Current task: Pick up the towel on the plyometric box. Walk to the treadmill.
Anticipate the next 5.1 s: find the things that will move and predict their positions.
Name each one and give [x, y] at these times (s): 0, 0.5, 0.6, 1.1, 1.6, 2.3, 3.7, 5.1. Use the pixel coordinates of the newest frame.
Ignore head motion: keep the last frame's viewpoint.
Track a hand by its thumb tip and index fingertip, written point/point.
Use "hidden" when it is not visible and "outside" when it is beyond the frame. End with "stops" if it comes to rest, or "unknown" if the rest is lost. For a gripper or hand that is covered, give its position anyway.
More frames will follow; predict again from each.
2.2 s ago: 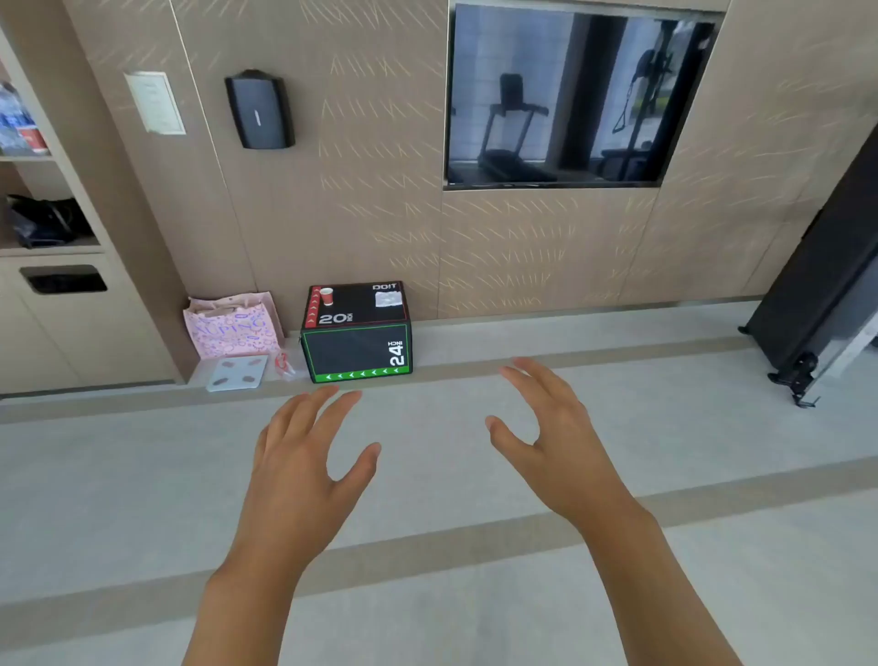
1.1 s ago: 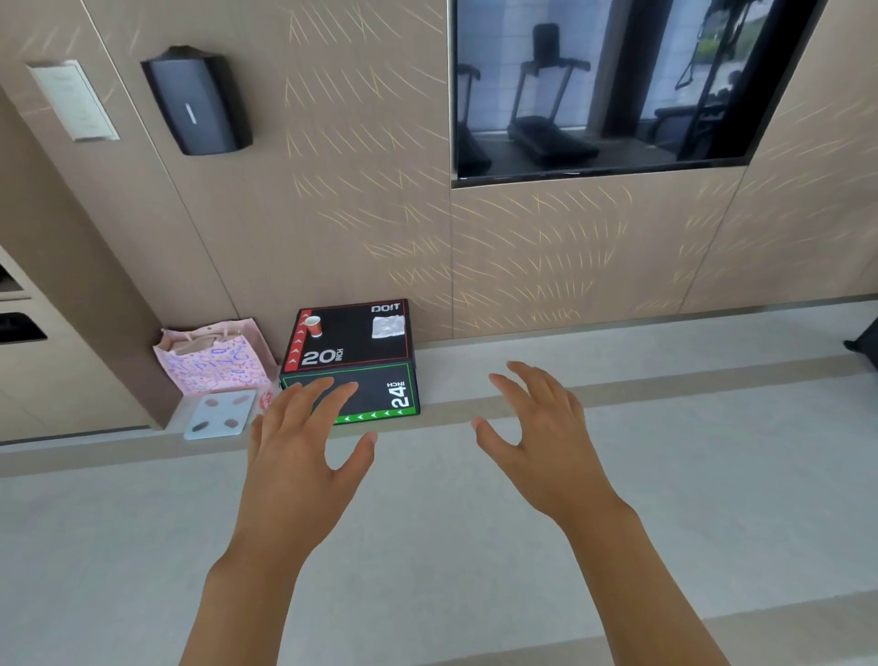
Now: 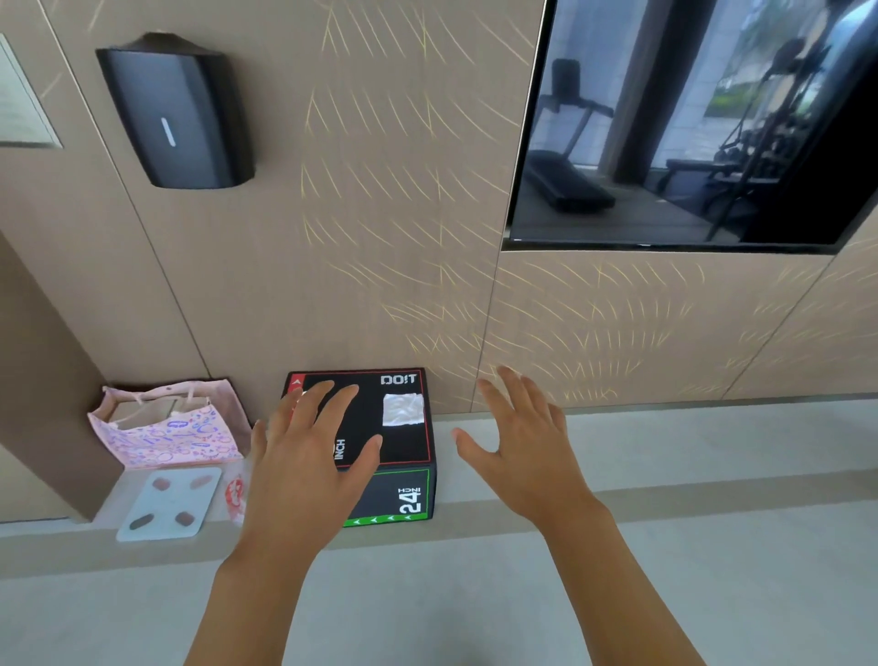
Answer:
white towel: [403, 409] [403, 409] [403, 409] [403, 409] [403, 409] [403, 409] [394, 422] [481, 321]
left hand: [374, 437]/[354, 393] [378, 332]/[364, 315] [381, 313]/[368, 300] [374, 291]/[364, 284] [355, 300]/[352, 297] [377, 374]/[374, 369] [379, 415]/[377, 417] [441, 296]/[446, 286]
right hand: [459, 424]/[477, 374] [433, 322]/[442, 302] [434, 306]/[441, 290] [409, 293]/[415, 282] [381, 307]/[389, 301] [391, 373]/[394, 368] [391, 426]/[398, 419] [473, 310]/[482, 322]

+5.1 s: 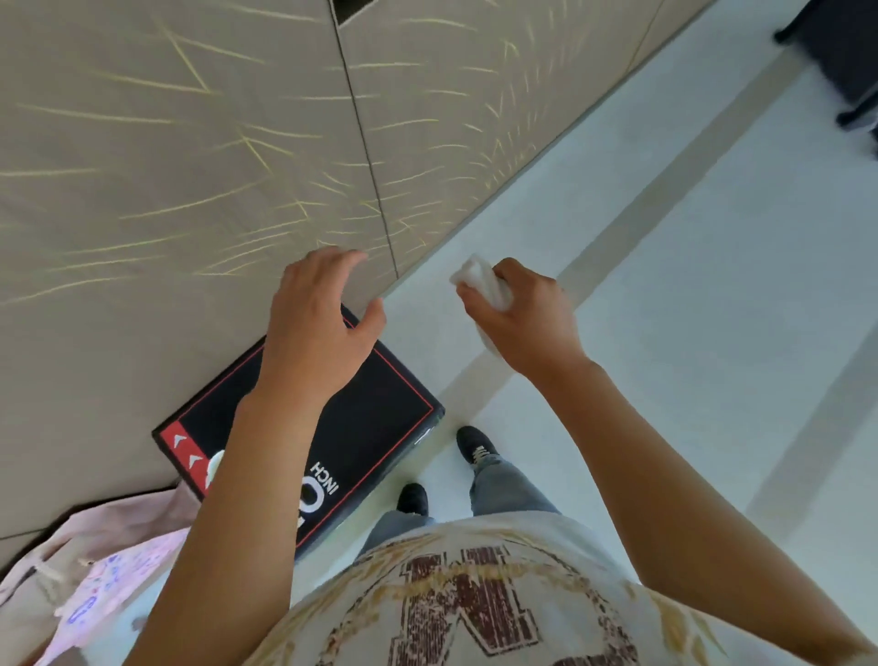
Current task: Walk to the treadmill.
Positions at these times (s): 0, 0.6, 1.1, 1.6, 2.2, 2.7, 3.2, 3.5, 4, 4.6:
white towel: [481, 286] [686, 443] outside outside outside hidden hidden hidden hidden hidden
left hand: [375, 299]/[361, 257] [578, 397]/[597, 343] outside outside outside unknown
right hand: [465, 285]/[496, 298] [680, 449]/[694, 492] outside outside outside unknown

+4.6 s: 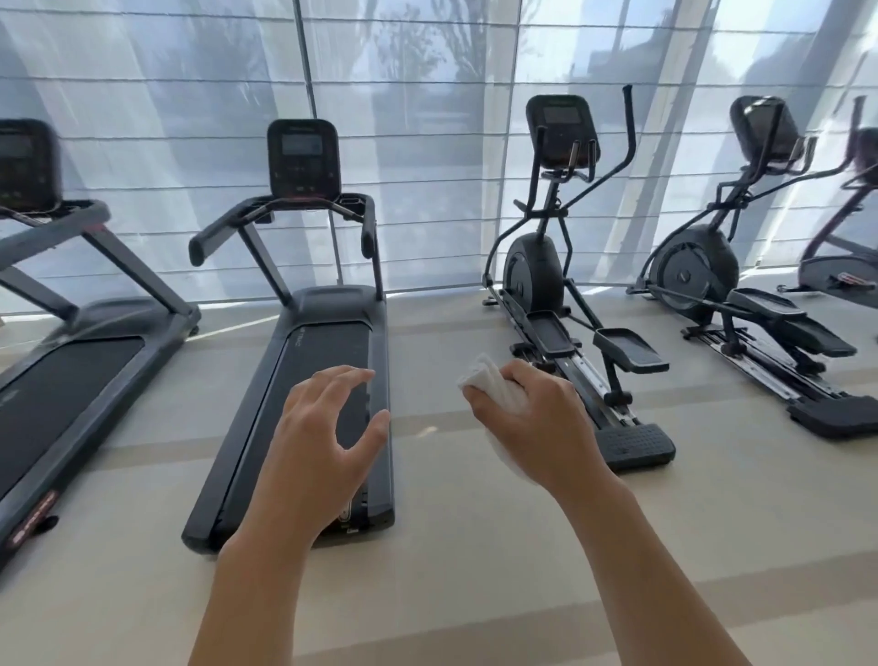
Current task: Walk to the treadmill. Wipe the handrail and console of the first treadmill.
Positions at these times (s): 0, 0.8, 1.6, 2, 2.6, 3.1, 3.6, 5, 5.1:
white towel: [491, 384] [478, 274] [470, 215] [425, 196] [398, 196] [401, 197] [384, 213] [358, 222] [359, 229]
left hand: [383, 415]/[375, 374] [418, 290]/[411, 274] [418, 221]/[413, 210] [383, 208]/[380, 199] [368, 203]/[363, 197] [384, 204]/[378, 199] [374, 217]/[364, 211] [375, 235]/[362, 233] [375, 239]/[366, 235]
right hand: [469, 387]/[502, 404] [468, 275]/[484, 285] [461, 214]/[473, 222] [418, 194]/[429, 200] [390, 195]/[399, 196] [399, 197]/[403, 196] [381, 211]/[383, 213] [357, 222]/[367, 221] [357, 227]/[366, 228]

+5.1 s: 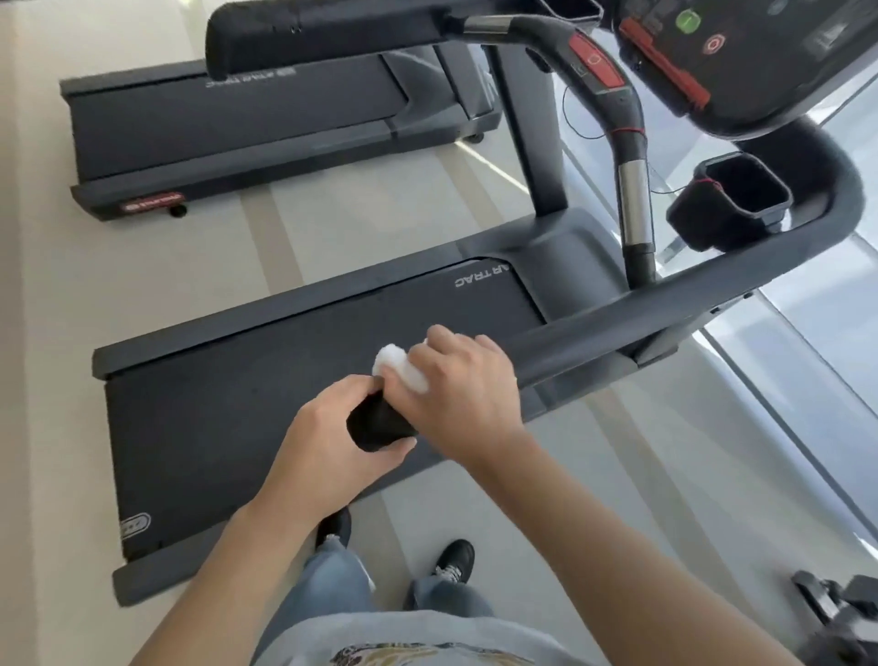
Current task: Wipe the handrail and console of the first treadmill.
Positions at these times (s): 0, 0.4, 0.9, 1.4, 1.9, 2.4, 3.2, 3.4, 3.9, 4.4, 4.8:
white towel: [399, 367] [498, 324] [311, 447] [399, 349] [437, 347] [455, 351] [474, 355] [617, 289] [442, 352] [479, 331] [344, 385]
left hand: [406, 444]/[393, 406] [380, 457]/[373, 403] [305, 461]/[314, 450] [344, 454]/[352, 408] [396, 434]/[394, 387] [451, 408]/[428, 394] [449, 411]/[451, 389] [451, 410]/[453, 366] [451, 411]/[419, 403] [401, 440]/[395, 387] [353, 459]/[342, 418]
right hand: [413, 351]/[436, 385] [491, 320]/[525, 352] [318, 451]/[338, 457] [399, 335]/[442, 354] [438, 338]/[472, 368] [445, 349]/[475, 379] [473, 347]/[501, 377] [621, 277]/[634, 320] [435, 347]/[467, 380] [476, 323]/[513, 347] [341, 372]/[388, 388]

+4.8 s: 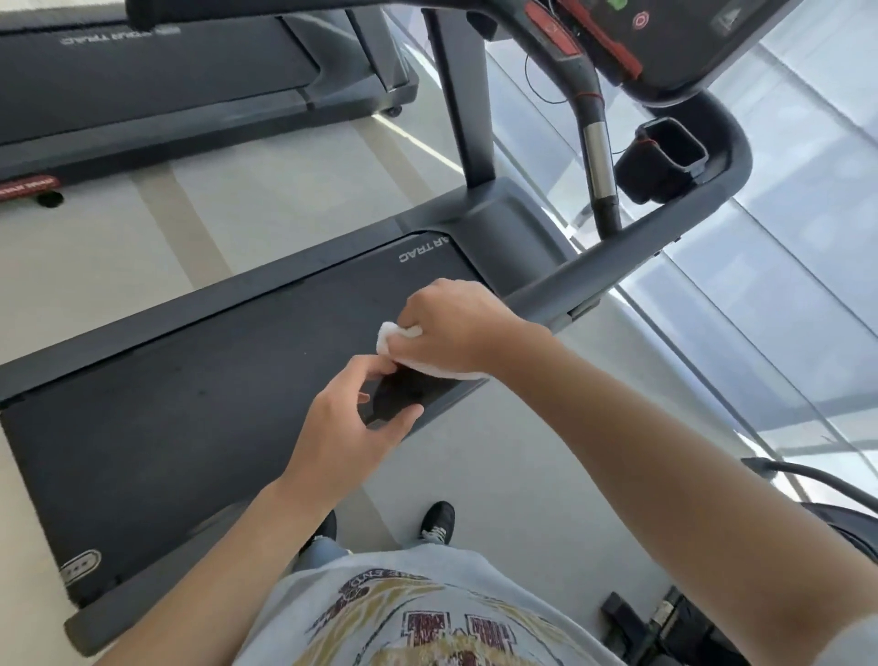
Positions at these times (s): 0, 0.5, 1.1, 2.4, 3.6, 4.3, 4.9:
white towel: [399, 341] [490, 282] [578, 265] [517, 355] [619, 230] [542, 257] [456, 324]
left hand: [414, 410]/[397, 374] [416, 393]/[413, 358] [503, 333]/[512, 299] [497, 331]/[510, 305] [555, 322]/[536, 284] [501, 339]/[471, 316] [459, 351]/[441, 341]
right hand: [395, 328]/[443, 338] [495, 273]/[521, 307] [577, 263]/[582, 275] [525, 342]/[524, 349] [623, 221]/[617, 233] [541, 252]/[577, 257] [426, 314]/[465, 302]

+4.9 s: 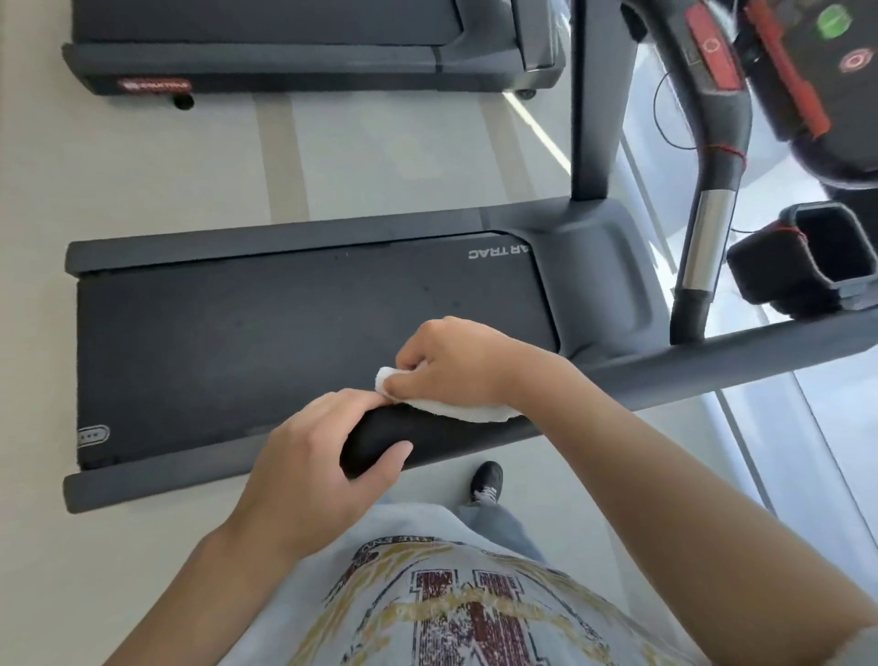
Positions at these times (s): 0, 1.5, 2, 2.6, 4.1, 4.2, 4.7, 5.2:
white towel: [418, 398] [721, 338] [849, 311] outside [754, 272] [738, 304] [698, 219] [708, 197]
left hand: [397, 440]/[392, 412] [688, 352]/[699, 377] [781, 365]/[757, 336] [758, 375]/[752, 338] [714, 350]/[692, 355] [713, 351]/[691, 354] [688, 297]/[692, 276] [684, 303]/[689, 285]
right hand: [386, 374]/[441, 375] [725, 336]/[724, 347] [847, 308]/[850, 331] outside [748, 266]/[759, 279] [725, 319]/[754, 321] [693, 235]/[697, 217] [697, 218]/[706, 196]

